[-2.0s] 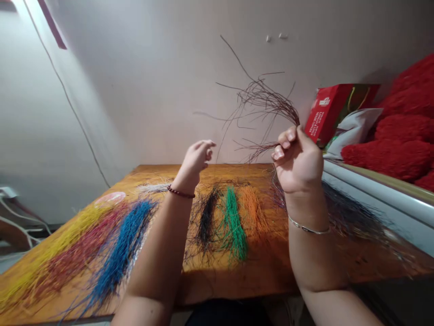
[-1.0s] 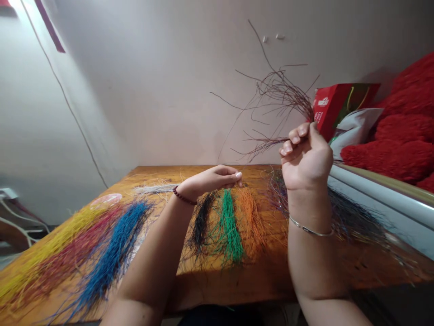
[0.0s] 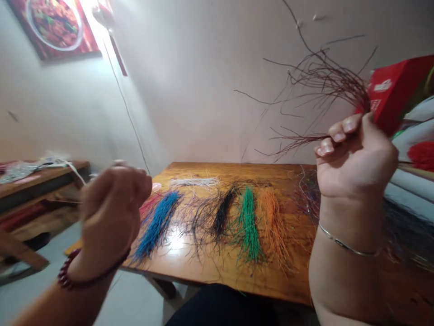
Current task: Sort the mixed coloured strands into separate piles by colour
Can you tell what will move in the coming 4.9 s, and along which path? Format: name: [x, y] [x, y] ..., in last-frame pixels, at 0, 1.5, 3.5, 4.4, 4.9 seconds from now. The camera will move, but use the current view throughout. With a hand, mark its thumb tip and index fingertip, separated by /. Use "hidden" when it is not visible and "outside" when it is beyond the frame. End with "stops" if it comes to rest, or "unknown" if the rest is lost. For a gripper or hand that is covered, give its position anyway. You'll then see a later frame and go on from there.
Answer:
bunch of brown strands: [342, 86] [281, 118] [310, 104] [309, 107] [290, 111]
left hand: [133, 175]/[134, 198] [187, 125]/[196, 128] [175, 126]/[181, 122] [205, 183]/[208, 182] [227, 161]/[228, 158]
right hand: [365, 109]/[352, 134] [301, 130]/[310, 144] [333, 123]/[340, 139] [332, 121]/[335, 139] [312, 128]/[321, 142]

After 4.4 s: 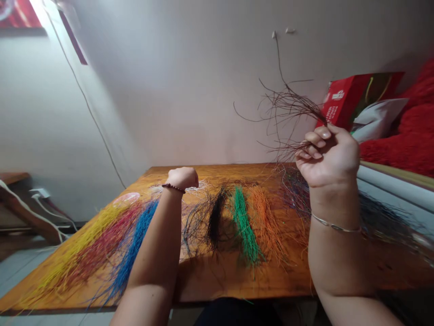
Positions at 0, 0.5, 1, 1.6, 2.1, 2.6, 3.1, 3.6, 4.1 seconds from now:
bunch of brown strands: [304, 109] [288, 112] [257, 127] [271, 120] [247, 128] [232, 144] stops
single brown strand: hidden hidden hidden [174, 133] [219, 148] hidden hidden hidden hidden
left hand: [196, 187]/[198, 186] [220, 163]/[219, 159] [242, 154]/[244, 150] [161, 129]/[171, 128] [220, 143]/[224, 145] [230, 151]/[237, 152] [228, 151]/[232, 156] [228, 152]/[232, 155] [234, 154]/[238, 153]
right hand: [325, 122]/[327, 138] [309, 128]/[316, 141] [277, 139]/[286, 150] [290, 135]/[299, 146] [270, 141]/[281, 155] [252, 148]/[251, 159] [251, 147]/[243, 155] [248, 150]/[239, 156] [247, 150]/[240, 165]

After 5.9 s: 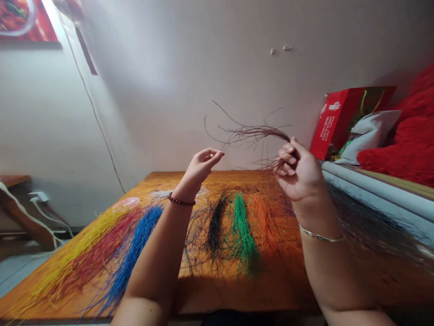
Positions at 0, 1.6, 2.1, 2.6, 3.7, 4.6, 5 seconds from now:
bunch of brown strands: [270, 133] [288, 119] [234, 148] [232, 152] [263, 129] [238, 153] [240, 154]
left hand: [225, 154]/[222, 159] [206, 202]/[207, 195] [240, 170]/[245, 155] [233, 168]/[238, 171] [197, 139]/[202, 141] [239, 159]/[236, 163] [240, 158]/[237, 164]
right hand: [289, 134]/[292, 151] [308, 129]/[308, 150] [252, 149]/[259, 167] [247, 152]/[255, 168] [283, 134]/[280, 153] [248, 150]/[247, 167] [243, 156]/[244, 165]

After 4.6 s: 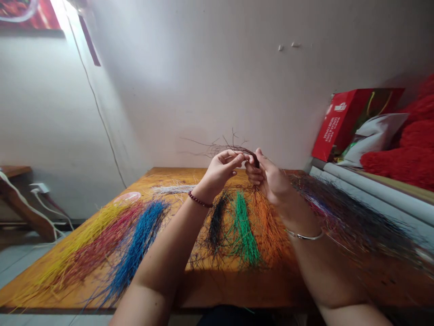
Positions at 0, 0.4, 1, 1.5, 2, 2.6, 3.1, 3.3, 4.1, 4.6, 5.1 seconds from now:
bunch of brown strands: [244, 151] [246, 152] [247, 152] [242, 144] [233, 154] [230, 150] [229, 151] [224, 154] [223, 158] [224, 162] [227, 163]
left hand: [245, 156]/[241, 161] [246, 156]/[242, 162] [251, 157]/[246, 166] [253, 160]/[255, 153] [248, 161]/[252, 159] [246, 157]/[246, 159] [241, 153]/[242, 168] [246, 160]/[237, 174] [234, 150]/[227, 167] [232, 156]/[227, 167] [225, 149]/[227, 156]
right hand: [255, 148]/[253, 165] [250, 154]/[250, 163] [253, 153]/[260, 170] [263, 148]/[273, 165] [251, 157]/[264, 170] [244, 159]/[256, 172] [245, 158]/[256, 173] [241, 162]/[252, 174] [239, 161]/[247, 177] [235, 164]/[245, 180] [242, 161]/[249, 179]

